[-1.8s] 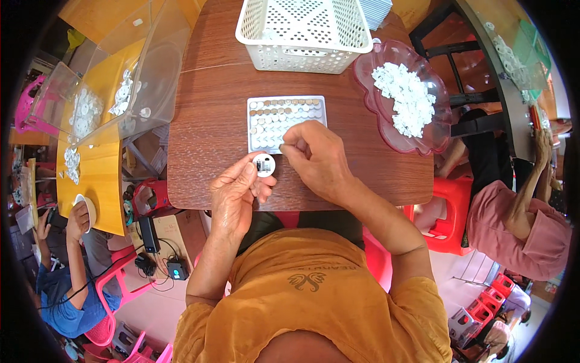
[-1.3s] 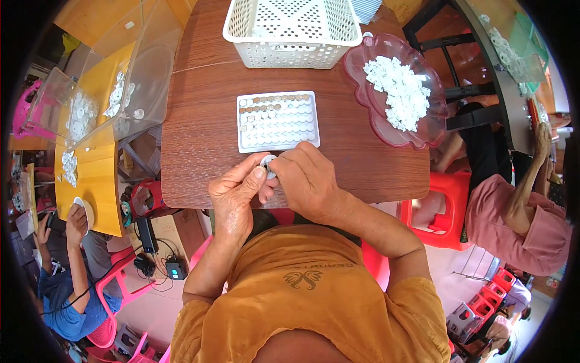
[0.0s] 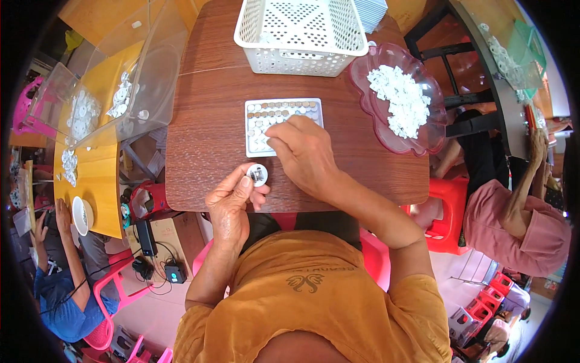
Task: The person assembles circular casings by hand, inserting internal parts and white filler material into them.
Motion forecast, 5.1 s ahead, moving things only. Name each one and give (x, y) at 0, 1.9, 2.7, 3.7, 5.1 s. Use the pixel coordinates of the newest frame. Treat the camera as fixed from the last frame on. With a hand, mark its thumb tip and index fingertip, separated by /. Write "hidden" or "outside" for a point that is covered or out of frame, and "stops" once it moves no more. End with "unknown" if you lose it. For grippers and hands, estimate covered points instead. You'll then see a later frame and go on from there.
round white plastic casing: (256, 175) (271, 176) (278, 185) (280, 186) (278, 178)
silver button cell battery: hidden (274, 177) (280, 188) (283, 189) (280, 177)
left hand: (248, 176)/(253, 165) (269, 182)/(269, 165) (279, 194)/(276, 175) (282, 194)/(280, 175) (273, 184)/(279, 164)
right hand: (275, 139)/(275, 135) (284, 187)/(286, 177) (289, 187)/(293, 185) (292, 187)/(295, 183) (291, 176)/(292, 174)

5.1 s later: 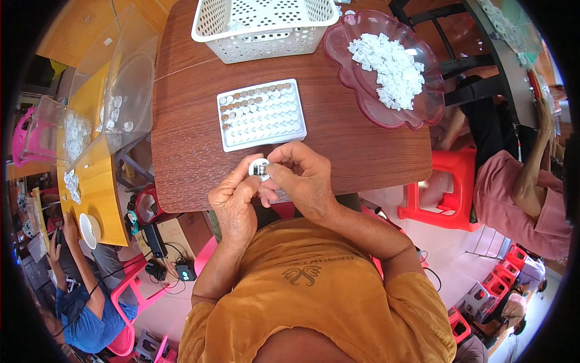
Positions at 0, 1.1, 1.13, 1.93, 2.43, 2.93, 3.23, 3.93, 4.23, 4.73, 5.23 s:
round white plastic casing: (260, 170) (263, 169) (261, 170) (272, 172) (272, 173) (273, 171) (275, 168) (271, 164) (272, 166) (281, 172) (272, 167)
small white plastic cover: hidden hidden hidden hidden hidden hidden (332, 116) (289, 177) (293, 170) (286, 171) (284, 184)
left hand: (255, 177)/(260, 155) (258, 167)/(263, 154) (256, 167)/(261, 155) (268, 172)/(270, 159) (268, 173)/(270, 159) (269, 172)/(271, 158) (274, 172)/(274, 156) (286, 178)/(267, 146) (278, 178)/(269, 151) (286, 185)/(279, 157) (279, 178)/(274, 153)
right hand: (271, 166)/(272, 164) (273, 169)/(274, 165) (271, 171)/(271, 166) (361, 57)/(358, 54) (361, 57)/(359, 54) (366, 70)/(368, 68) (341, 122)/(348, 117) (298, 179)/(297, 170) (305, 166)/(303, 166) (297, 168)/(296, 167) (298, 181)/(292, 169)

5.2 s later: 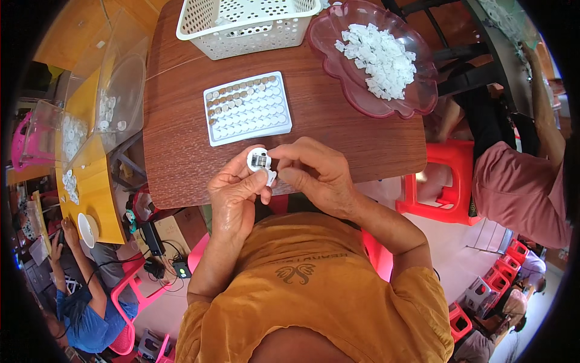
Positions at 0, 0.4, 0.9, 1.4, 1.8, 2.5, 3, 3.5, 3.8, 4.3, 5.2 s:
round white plastic casing: (258, 160) (267, 162) (270, 168) (269, 169) (268, 170) (265, 175) (266, 177) (231, 178) (102, 131) hidden hidden
white perforated plastic basket: (248, 18) (248, 18) (248, 18) (248, 18) (248, 18) (248, 18) (248, 18) (248, 18) (248, 18) (248, 18) outside
left hand: (264, 171)/(260, 146) (270, 173)/(266, 150) (277, 178)/(269, 152) (276, 179)/(270, 154) (273, 177)/(270, 154) (260, 173)/(264, 161) (261, 176)/(261, 162) (223, 176)/(227, 171) (92, 135)/(92, 126) (81, 117)/(71, 107) (182, 71)/(189, 57)
right hand: (283, 173)/(277, 162) (287, 172)/(292, 170) (285, 168)/(282, 164) (281, 180)/(277, 169) (280, 176)/(277, 161) (272, 179)/(278, 171) (271, 176)/(278, 174) (256, 175)/(256, 171) (281, 106)/(282, 103) (264, 7)/(272, 9) (278, 42)/(287, 41)

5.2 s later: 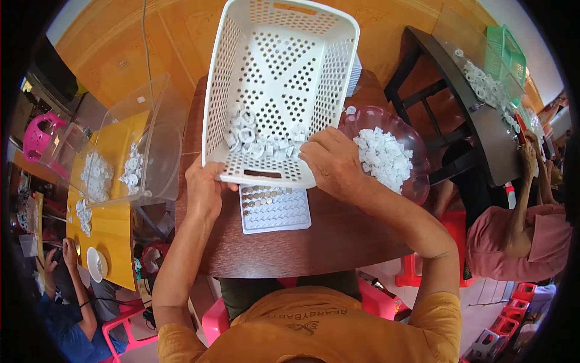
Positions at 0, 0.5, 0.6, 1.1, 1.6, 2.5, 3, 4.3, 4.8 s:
white perforated plastic basket: (279, 91) (257, 91) (260, 91) (260, 77) (267, 52) (277, 51) (281, 51) (277, 43) (295, 96)
left hand: (221, 164)/(226, 151) (223, 166)/(227, 153) (224, 164)/(227, 150) (229, 147)/(227, 129) (240, 108)/(239, 99) (254, 117)/(248, 121) (254, 117)/(238, 117) (253, 107)/(251, 111) (235, 125)/(232, 119)
right hand: (304, 156)/(312, 156) (258, 127)/(255, 117) (243, 133)/(240, 121) (271, 128)/(266, 121) (285, 136)/(288, 131) (303, 117)/(302, 116) (305, 119)/(305, 118) (283, 92)/(290, 96) (287, 118)/(288, 123)

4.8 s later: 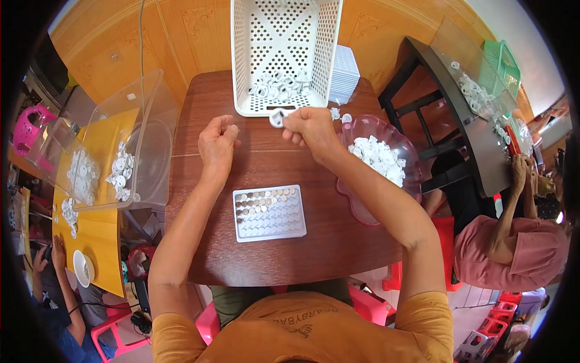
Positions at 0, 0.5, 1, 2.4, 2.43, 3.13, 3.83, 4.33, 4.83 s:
round white plastic casing: (279, 118) (276, 223) (286, 252) (297, 267) (296, 267) (291, 267) (299, 257) (297, 258) (282, 267)
small white plastic cover: hidden hidden hidden hidden hidden (342, 165) (352, 180) stops
left hand: (232, 127)/(228, 120) (262, 222)/(270, 213) (268, 239)/(284, 241) (290, 263)/(295, 258) (290, 264)/(294, 258) (294, 265)/(295, 256) (290, 261)/(298, 247) (286, 261)/(296, 247) (270, 268)/(283, 257)
right hand: (286, 122)/(286, 127) (286, 219)/(288, 224) (293, 244)/(296, 242) (356, 170)/(357, 168) (355, 166)/(357, 164) (349, 163)/(352, 163) (357, 181)/(360, 180) (320, 216)/(320, 212) (250, 216)/(245, 212)

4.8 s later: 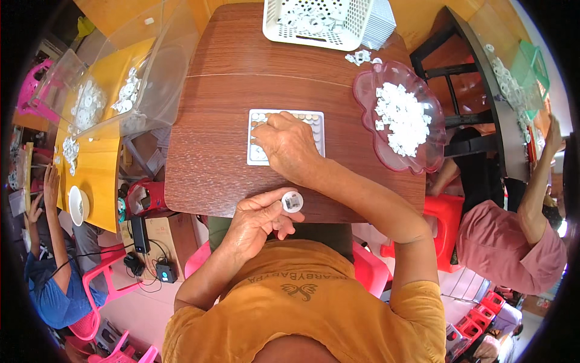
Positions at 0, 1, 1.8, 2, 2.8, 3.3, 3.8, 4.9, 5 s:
round white plastic casing: (292, 201) (281, 191) (285, 192) (285, 191) (286, 192) (288, 197) (291, 198) (281, 191) (281, 191)
silver button cell battery: hidden (293, 181) (297, 195) (300, 190) (292, 190) (292, 198) hidden (282, 191) (282, 191)
left hand: (279, 200)/(294, 192) (271, 194)/(282, 181) (275, 192)/(287, 185) (271, 188)/(285, 183) (274, 186)/(286, 184) (284, 198)/(290, 188) (287, 203)/(292, 188) (271, 190)/(281, 181) (271, 190)/(281, 181)
right hand: (264, 141)/(259, 136) (301, 183)/(304, 179) (305, 198)/(308, 195) (307, 194)/(312, 191) (302, 191)/(303, 188) (300, 199)/(300, 193) (296, 195)/(303, 191) (309, 134)/(309, 129) (308, 136)/(309, 131)

